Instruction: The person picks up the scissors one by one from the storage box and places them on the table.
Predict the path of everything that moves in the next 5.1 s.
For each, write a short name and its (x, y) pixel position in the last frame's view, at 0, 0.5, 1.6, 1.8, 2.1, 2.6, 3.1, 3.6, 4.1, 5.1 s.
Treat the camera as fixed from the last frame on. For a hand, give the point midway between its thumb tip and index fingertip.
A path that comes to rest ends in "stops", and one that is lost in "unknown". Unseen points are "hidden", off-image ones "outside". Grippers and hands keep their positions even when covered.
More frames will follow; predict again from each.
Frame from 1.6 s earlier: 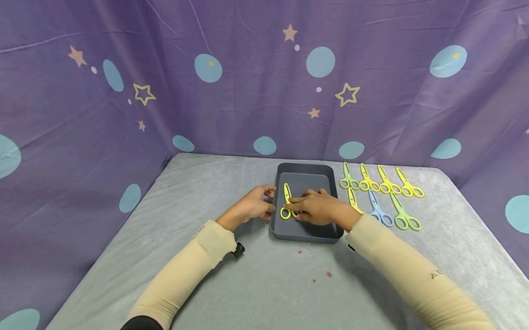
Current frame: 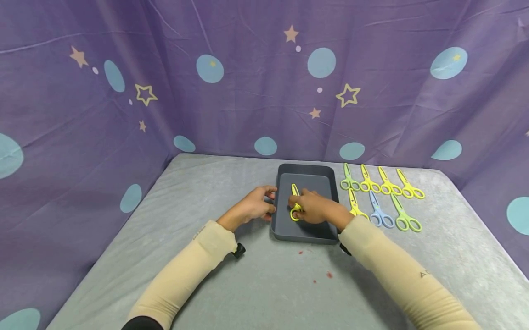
yellow plastic scissors: (297, 204) (298, 204) (325, 188) (335, 187) (351, 185) (376, 188) (405, 191) (419, 200) (426, 208) (425, 214)
right hand: (286, 213) (290, 212) (316, 197) (325, 195) (340, 193) (363, 197) (391, 201) (406, 207) (415, 216) (416, 224)

